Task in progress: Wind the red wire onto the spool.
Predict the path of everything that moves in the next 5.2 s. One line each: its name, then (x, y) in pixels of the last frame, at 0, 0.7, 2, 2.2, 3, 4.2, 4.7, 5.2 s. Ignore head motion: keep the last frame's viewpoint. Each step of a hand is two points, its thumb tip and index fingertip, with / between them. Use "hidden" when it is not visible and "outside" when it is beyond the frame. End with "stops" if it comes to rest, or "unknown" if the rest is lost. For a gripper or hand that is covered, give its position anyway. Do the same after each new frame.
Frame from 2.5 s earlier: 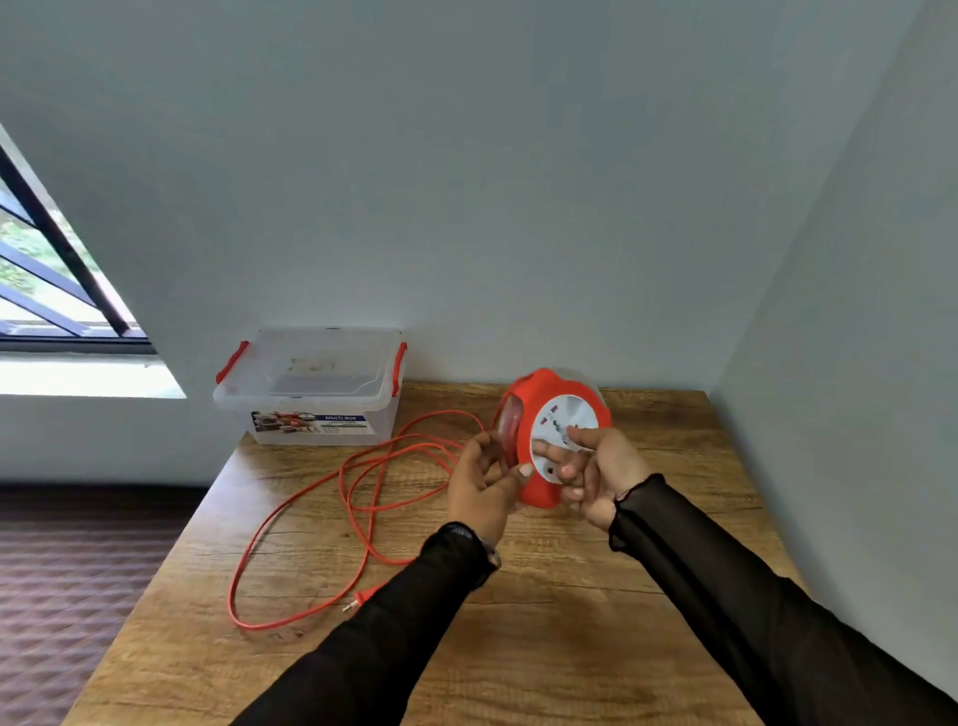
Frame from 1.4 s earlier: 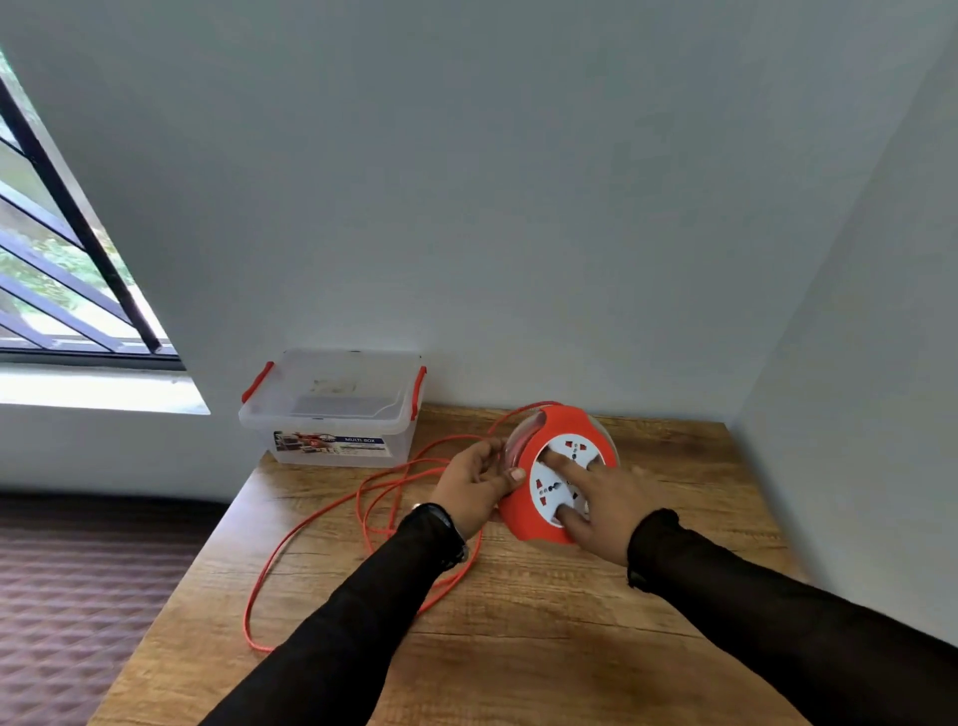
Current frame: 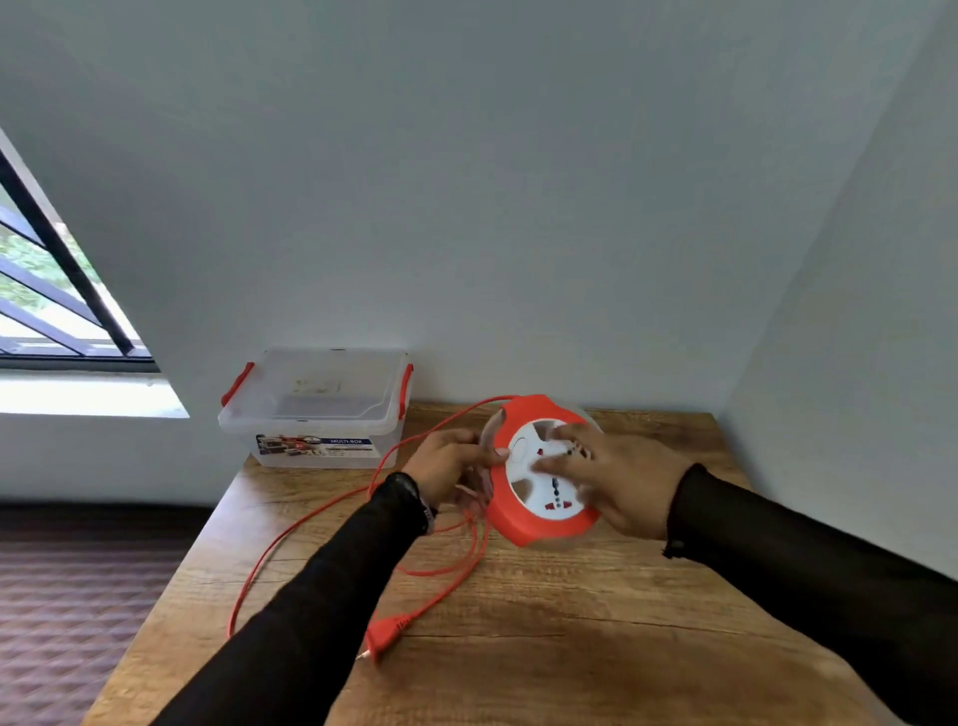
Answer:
red and white extension cord spool: (543, 469) (556, 483) (523, 467) (523, 485) (543, 508) (544, 495) (505, 537) (506, 532)
left hand: (508, 457)/(505, 458) (530, 489)/(516, 477) (493, 468)/(487, 465) (487, 470)/(490, 472) (517, 520)/(509, 508) (519, 515)/(505, 494) (483, 495)/(470, 505) (485, 490)/(464, 496)
right hand: (573, 490)/(529, 457) (565, 497)/(520, 461) (540, 477)/(553, 446) (545, 512)/(497, 475) (541, 548)/(511, 479) (533, 507)/(526, 510) (561, 573)/(501, 550) (514, 549)/(468, 500)

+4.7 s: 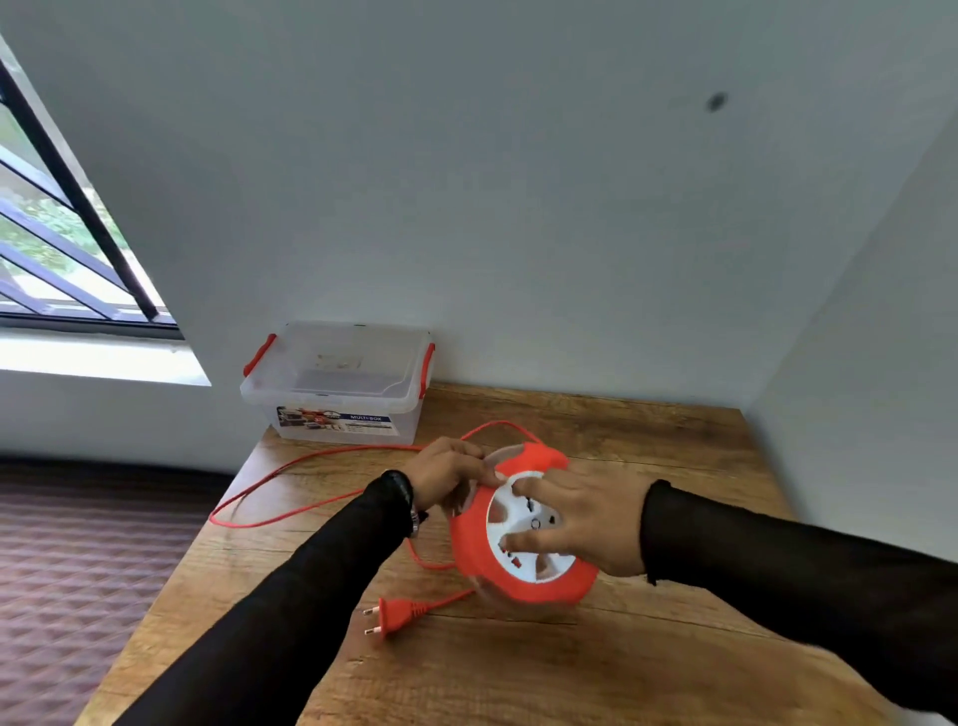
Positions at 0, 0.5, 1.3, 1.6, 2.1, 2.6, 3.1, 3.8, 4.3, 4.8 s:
red and white extension cord spool: (525, 524) (526, 520) (550, 469) (549, 485) (544, 479) (541, 511) (547, 500) (554, 480) (528, 478) (527, 504)
left hand: (505, 481)/(489, 490) (506, 475)/(485, 480) (528, 473)/(516, 444) (533, 495)/(513, 464) (515, 483)/(512, 470) (515, 479)/(521, 471) (514, 489)/(515, 475) (533, 505)/(516, 494) (489, 466)/(491, 463) (504, 462)/(508, 464)
right hand: (580, 564)/(521, 537) (534, 537)/(489, 485) (526, 488)/(547, 434) (524, 485)/(560, 455) (544, 496)/(540, 498) (565, 536)/(509, 498) (549, 523)/(515, 472) (542, 468)/(574, 461) (558, 485)/(538, 464) (540, 523)/(487, 497)

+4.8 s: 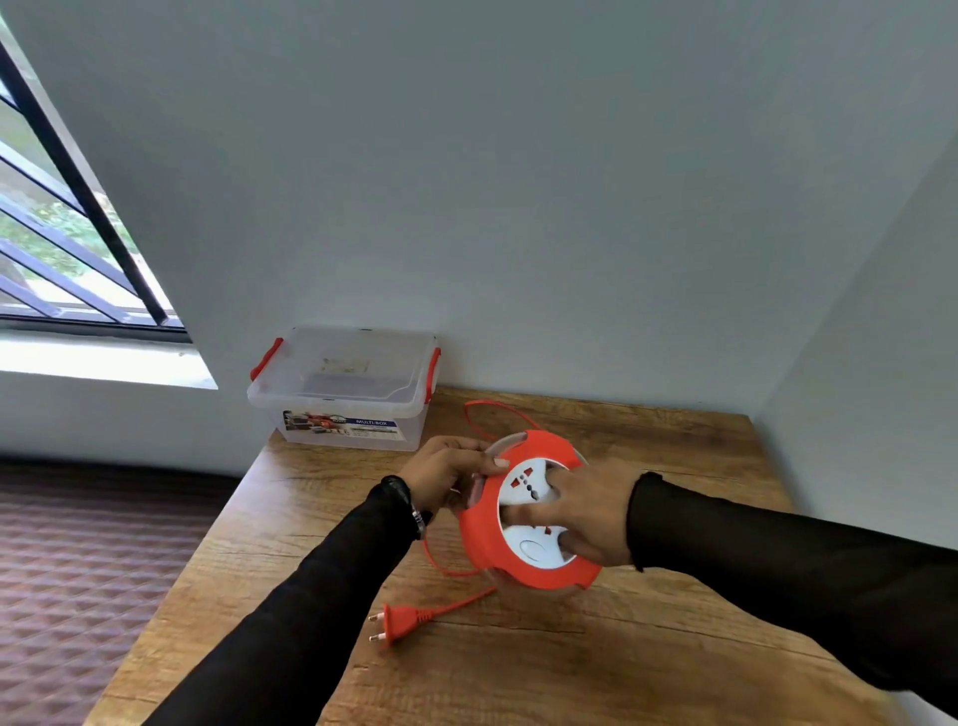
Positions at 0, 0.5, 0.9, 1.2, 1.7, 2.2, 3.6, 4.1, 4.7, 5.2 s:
red and white extension cord spool: (533, 510) (555, 484) (563, 473) (571, 466) (568, 467) (556, 496) (562, 468) (566, 500) (588, 505) (572, 499)
left hand: (510, 468)/(515, 470) (526, 479)/(524, 465) (541, 484)/(528, 464) (552, 492)/(536, 462) (540, 480)/(531, 462) (525, 478)/(527, 464) (537, 469)/(531, 454) (541, 506)/(534, 491) (472, 525)/(425, 437) (447, 530)/(444, 475)
right hand: (547, 530)/(493, 503) (556, 505)/(523, 452) (555, 494)/(554, 433) (554, 455)/(586, 441) (579, 471)/(570, 473) (573, 523)/(524, 481) (550, 469)/(580, 459) (548, 525)/(554, 478) (576, 502)/(564, 483) (559, 484)/(549, 475)

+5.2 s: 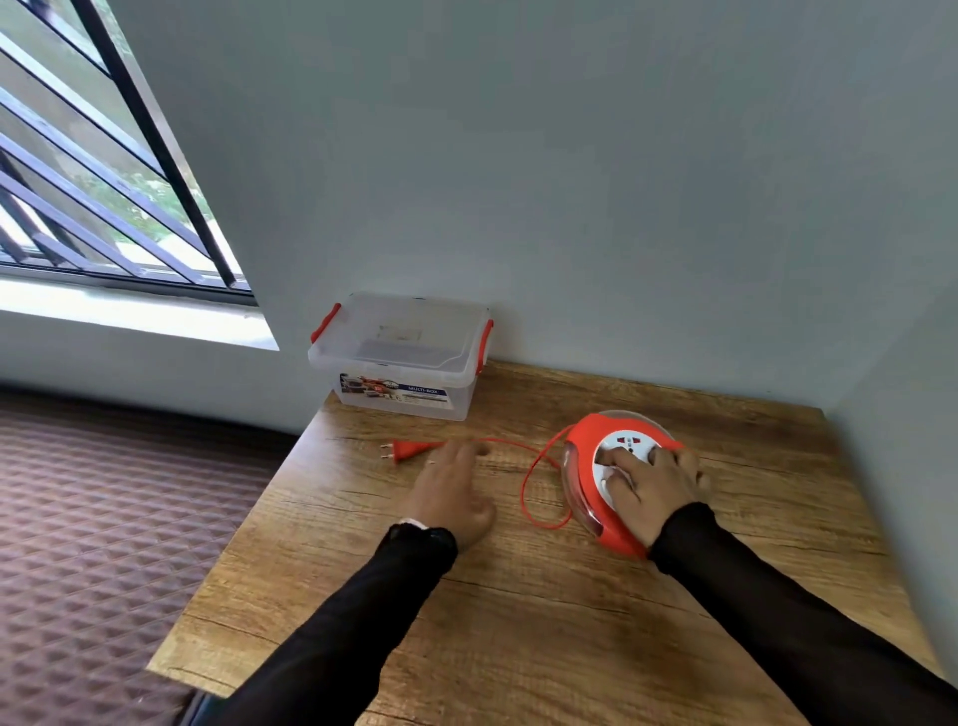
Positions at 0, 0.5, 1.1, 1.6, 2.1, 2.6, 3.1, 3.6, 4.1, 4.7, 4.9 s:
red and white extension cord spool: (623, 481) (674, 400) (650, 471) (615, 478) (614, 475) (617, 446) (596, 463) (602, 476) (620, 436) (618, 453) (605, 459)
left hand: (493, 500)/(492, 447) (510, 422)/(511, 437) (582, 475)/(582, 465) (593, 492)/(592, 464) (591, 494)/(586, 451) (597, 479)/(572, 436) (565, 454)/(574, 431) (573, 471)/(582, 440) (595, 451)/(590, 417) (601, 480)/(582, 439) (579, 473)/(570, 455)
right hand: (611, 464)/(599, 455) (666, 383)/(659, 375) (647, 462)/(621, 440) (619, 493)/(592, 435) (595, 488)/(615, 435) (623, 431)/(614, 446) (619, 485)/(574, 444) (622, 522)/(575, 472) (609, 453)/(606, 396) (619, 432)/(617, 457) (612, 458)/(609, 465)

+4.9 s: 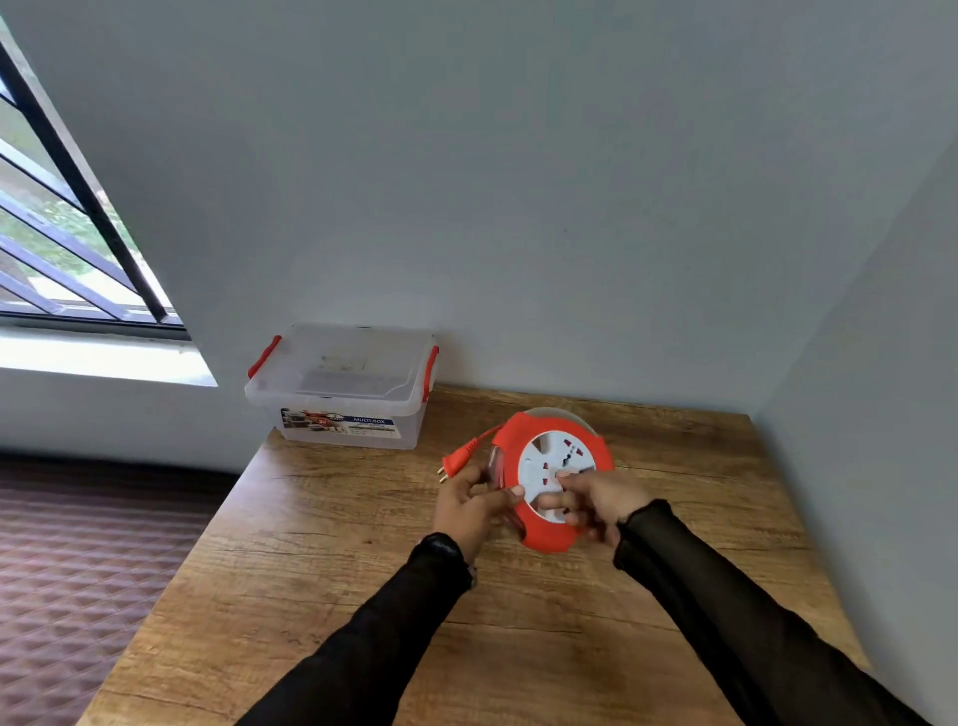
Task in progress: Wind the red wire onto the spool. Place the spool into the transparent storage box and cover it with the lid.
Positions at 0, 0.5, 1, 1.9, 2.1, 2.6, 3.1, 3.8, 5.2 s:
red and white extension cord spool: (552, 477) (541, 523) (546, 497) (738, 553) (739, 554) (740, 541) stops
transparent storage box with red latches: (346, 403) (346, 403) (346, 403) (346, 403) (346, 403) (346, 403) (354, 401) (457, 542) (454, 527)
transparent plastic lid: (343, 365) (343, 365) (343, 365) (343, 365) (343, 365) (343, 365) (357, 369) (460, 527) (505, 466)
left hand: (525, 494)/(516, 476) (505, 503)/(518, 480) (514, 495)/(516, 474) (719, 559)/(709, 513) (719, 560)/(729, 524) (458, 403)/(454, 377) (309, 357)/(274, 337) (351, 464)/(355, 494) (344, 424)/(338, 422)
right hand: (556, 476)/(554, 483) (571, 553)/(509, 525) (552, 521)/(513, 479) (733, 562)/(723, 521) (746, 561)/(723, 524) (498, 424)/(504, 418) (381, 366)/(410, 345) (580, 499)/(582, 504) (501, 310)/(470, 292)

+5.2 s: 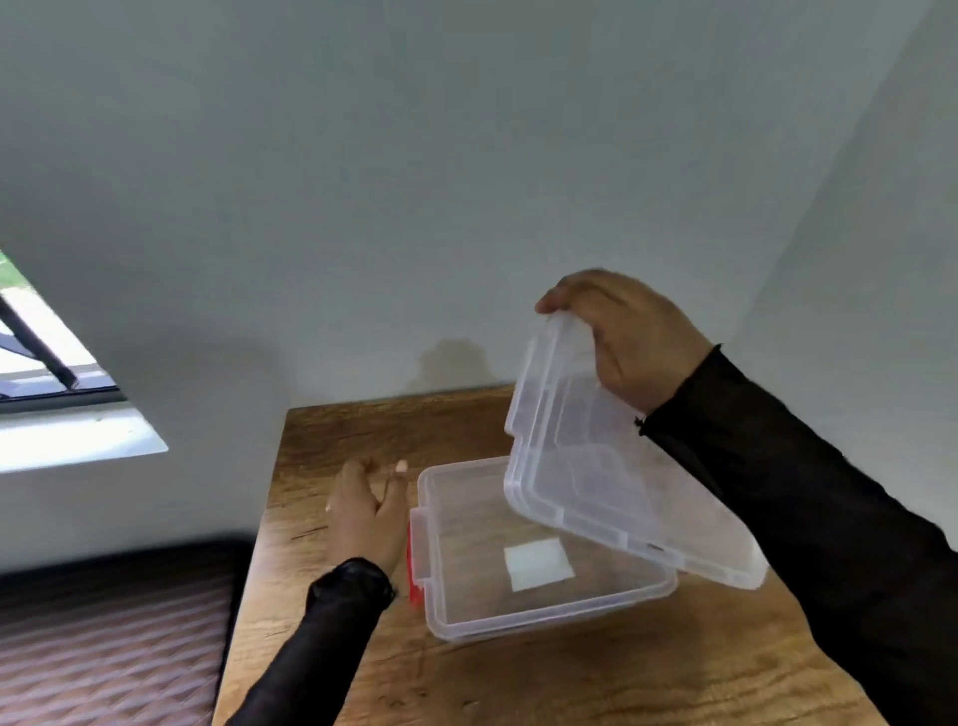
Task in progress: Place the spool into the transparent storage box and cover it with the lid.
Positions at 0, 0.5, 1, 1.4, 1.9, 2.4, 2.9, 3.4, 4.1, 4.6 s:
red and white extension cord spool: (748, 475) (748, 475) (748, 475) (748, 475) (768, 500) (877, 462) (581, 476) (535, 540) (557, 550) (557, 550)
transparent plastic lid: (621, 464) (624, 357) (659, 405) (659, 405) (659, 405) (659, 405) (659, 405) (659, 405) (659, 405) (643, 396)
left hand: (399, 459)/(382, 458) (595, 406)/(596, 364) (606, 442)/(611, 418) (695, 440)/(699, 416) (788, 497)/(762, 473) (662, 421)/(657, 388) (434, 465)/(434, 444) (433, 519)/(443, 462) (459, 498)/(465, 444) (487, 467)/(489, 427)
right hand: (599, 313)/(545, 299) (692, 355)/(656, 336) (606, 449)/(597, 435) (716, 427)/(703, 408) (781, 496)/(809, 486) (861, 441)/(843, 376) (554, 466)/(513, 417) (521, 518)/(502, 472) (605, 430)/(594, 425) (634, 409)/(626, 393)

